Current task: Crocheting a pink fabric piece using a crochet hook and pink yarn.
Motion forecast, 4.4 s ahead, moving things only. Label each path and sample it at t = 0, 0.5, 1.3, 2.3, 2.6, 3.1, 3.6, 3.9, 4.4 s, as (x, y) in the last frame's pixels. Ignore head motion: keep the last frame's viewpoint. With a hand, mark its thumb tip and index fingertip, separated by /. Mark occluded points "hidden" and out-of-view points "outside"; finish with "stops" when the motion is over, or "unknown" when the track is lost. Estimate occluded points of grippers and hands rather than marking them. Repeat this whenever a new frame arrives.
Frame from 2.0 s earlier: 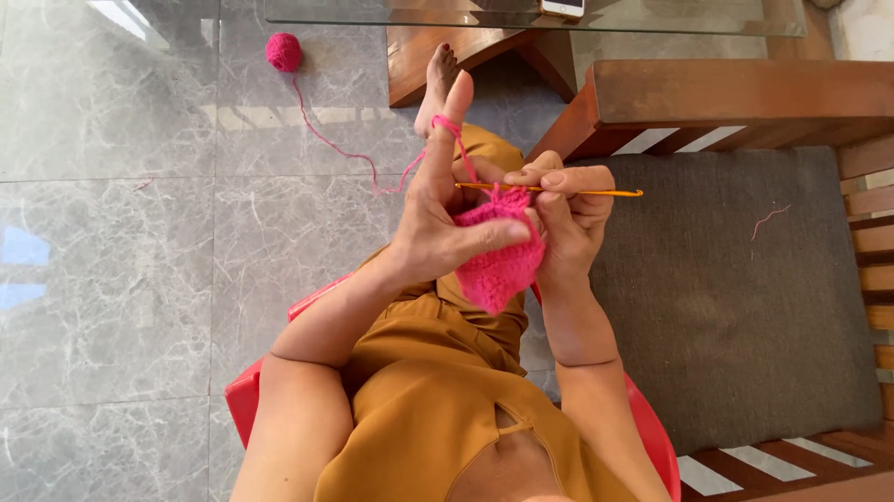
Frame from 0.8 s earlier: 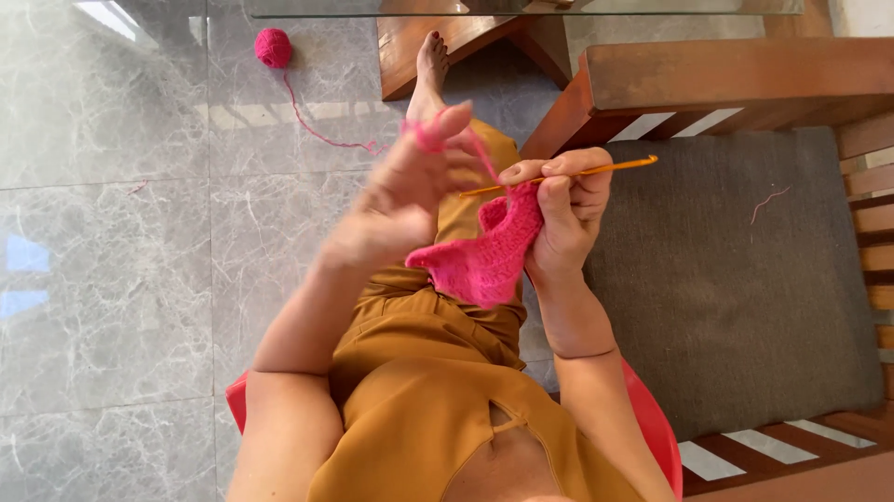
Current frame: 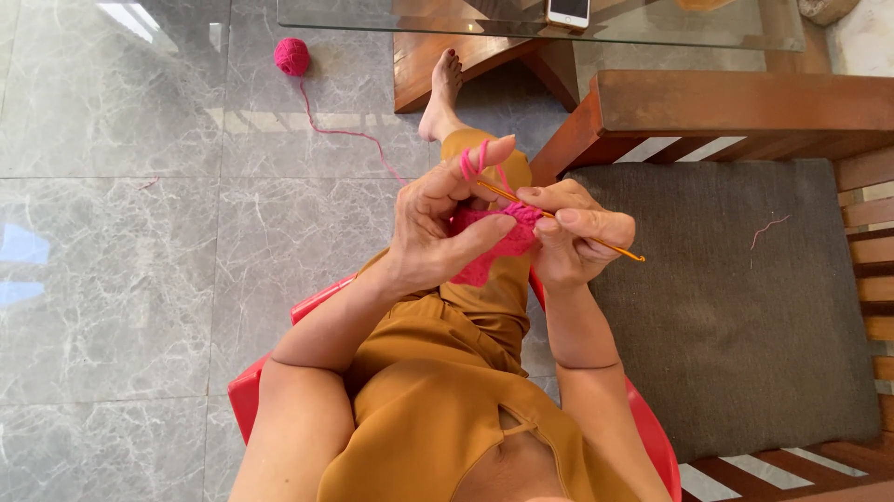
orange crochet hook: (562, 219) (576, 221) (575, 214) (609, 230) (615, 242) (600, 187) (572, 178) (540, 185) (594, 175)
pink crocheted fabric piece: (496, 243) (502, 245) (499, 251) (478, 246) (457, 258) (474, 220) (498, 245) (493, 246) (512, 249)
left hand: (521, 227)/(506, 145) (529, 218)/(512, 153) (527, 213)/(512, 144) (520, 239)/(514, 169) (502, 248)/(521, 199) (524, 214)/(519, 173) (533, 217)/(514, 168) (533, 181)/(506, 150) (503, 214)/(483, 131)
right hand: (539, 221)/(557, 218) (557, 221)/(574, 220) (563, 221)/(582, 215) (603, 239)/(618, 228) (606, 257)/(616, 239) (604, 194)/(608, 185) (580, 174)/(577, 174) (536, 184)/(544, 184) (597, 169)/(599, 173)

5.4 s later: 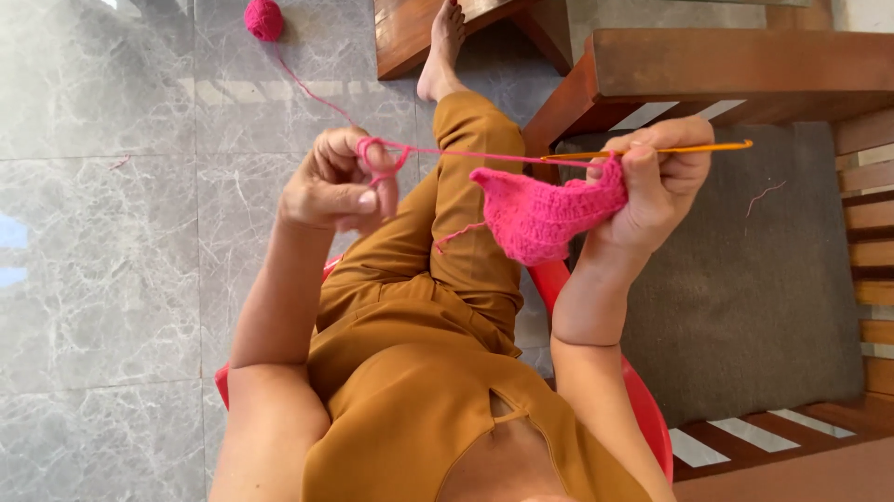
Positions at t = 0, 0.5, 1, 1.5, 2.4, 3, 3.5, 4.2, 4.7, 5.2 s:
orange crochet hook: (643, 151) (585, 171) (641, 163) (661, 185) (574, 164) (575, 170) (541, 212) (594, 149) (618, 176) (551, 250)
pink crocheted fabric piece: (542, 212) (524, 227) (539, 234) (542, 262) (485, 199) (469, 202) (479, 202) (461, 209) (459, 213) (470, 194)
left hand: (382, 209)/(403, 149) (353, 185)/(353, 125) (436, 192)/(434, 226) (419, 206)/(393, 246) (505, 184)/(472, 73) (514, 179)/(455, 61) (513, 176)/(422, 78) (500, 193)/(473, 86) (500, 194)/(477, 102) (511, 171)/(470, 105)
right hand: (643, 143)/(653, 151) (560, 168)/(582, 171) (625, 163)/(635, 169) (659, 190)/(664, 193) (570, 160)/(581, 165) (569, 173)/(574, 166) (530, 199)/(534, 201) (595, 145)/(586, 151) (600, 170)/(602, 173) (533, 234)/(546, 229)

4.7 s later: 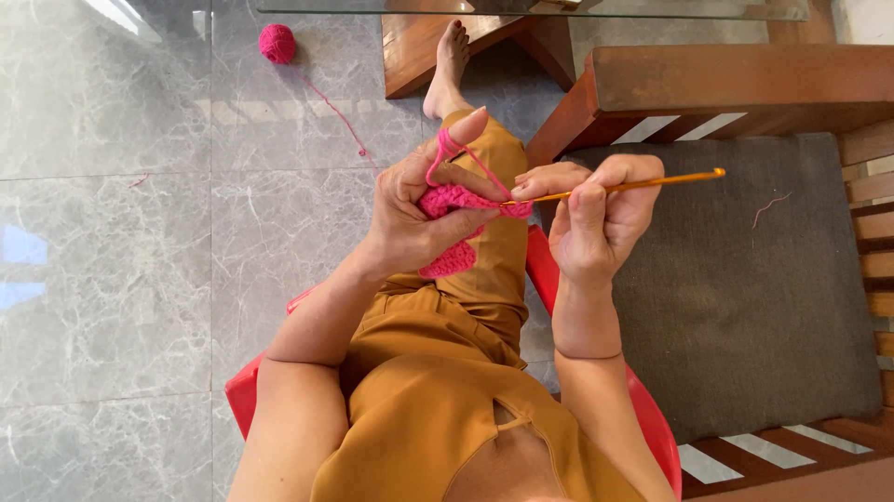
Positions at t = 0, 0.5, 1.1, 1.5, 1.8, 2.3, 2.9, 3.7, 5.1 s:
orange crochet hook: (612, 187) (548, 259) (616, 238) (586, 188) (582, 189) (573, 227) (550, 231) (609, 254) (568, 214)
pink crocheted fabric piece: (458, 223) (468, 205) (463, 220) (474, 226) (496, 215) (489, 226) (495, 242) (465, 249) (487, 244)
left hand: (498, 205)/(475, 118) (509, 183)/(467, 121) (499, 209)/(494, 124) (506, 218)/(506, 151) (525, 227)/(515, 136) (521, 210)/(508, 156) (522, 212)/(490, 141) (509, 236)/(507, 172) (518, 213)/(458, 100)
right hand: (594, 181)/(596, 184) (530, 243)/(543, 239) (600, 230)/(603, 227) (590, 189)/(596, 186) (574, 190)/(589, 192) (537, 216)/(559, 220) (529, 245)/(540, 237) (596, 264)/(603, 241) (554, 213)/(579, 211)

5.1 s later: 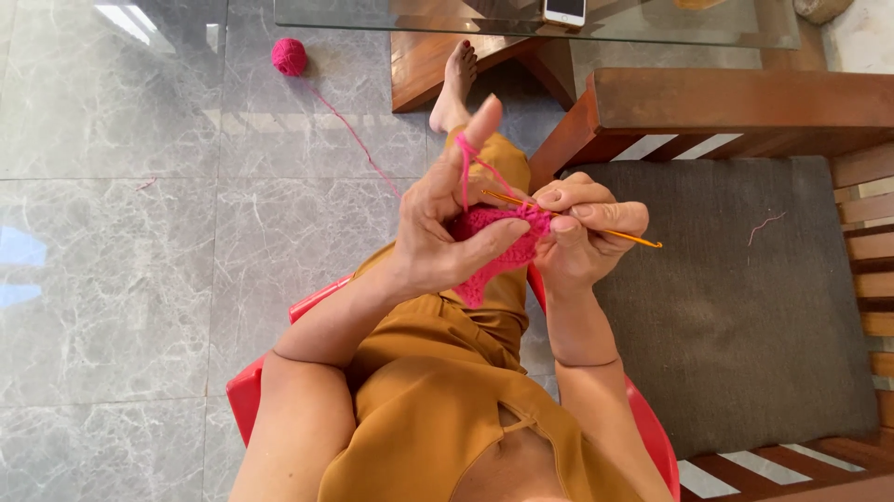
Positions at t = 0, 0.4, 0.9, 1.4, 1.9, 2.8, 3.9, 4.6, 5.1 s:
orange crochet hook: (573, 219) (541, 233) (624, 241) (627, 267) (627, 233) (563, 235) (623, 250) (620, 277) (608, 190)
pink crocheted fabric piece: (494, 245) (495, 259) (490, 264) (469, 289) (474, 291) (505, 262) (450, 290) (456, 267) (475, 216)
left hand: (525, 217)/(472, 107) (528, 215)/(477, 100) (515, 229)/(484, 103) (499, 247)/(531, 142) (514, 256)/(546, 178) (539, 216)/(523, 121) (497, 261)/(510, 262) (492, 265)/(533, 244) (500, 233)/(512, 224)
right hand: (559, 219)/(583, 217) (542, 242)/(564, 242) (618, 245)/(621, 230) (608, 268)/(622, 261) (611, 241)/(611, 233) (556, 242)/(573, 237) (601, 251)/(616, 244) (583, 269)/(596, 276) (587, 189)/(598, 191)

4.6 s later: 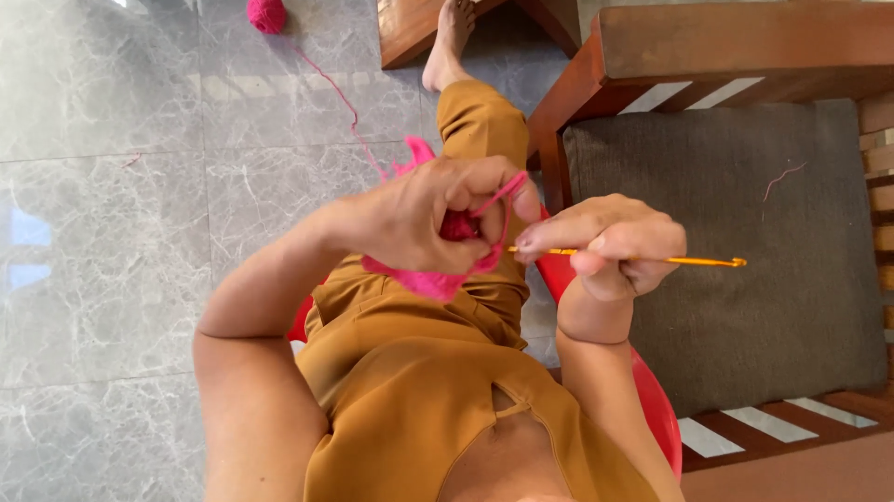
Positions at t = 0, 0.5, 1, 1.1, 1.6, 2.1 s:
orange crochet hook: (626, 257) (614, 158) (565, 164) (546, 165) (595, 135) (572, 155)
pink crocheted fabric piece: (444, 251) (466, 192) (492, 224) (489, 224) (526, 224) (501, 226)
left hand: (485, 246)/(529, 224) (494, 209)/(506, 200) (517, 176)/(494, 114) (517, 166)/(493, 97) (475, 191)/(476, 184) (525, 205)/(485, 46)
right hand: (585, 249)/(599, 254) (590, 157)/(603, 159) (561, 158)/(572, 161) (542, 158)/(558, 163) (609, 123)/(610, 129) (572, 147)/(578, 148)

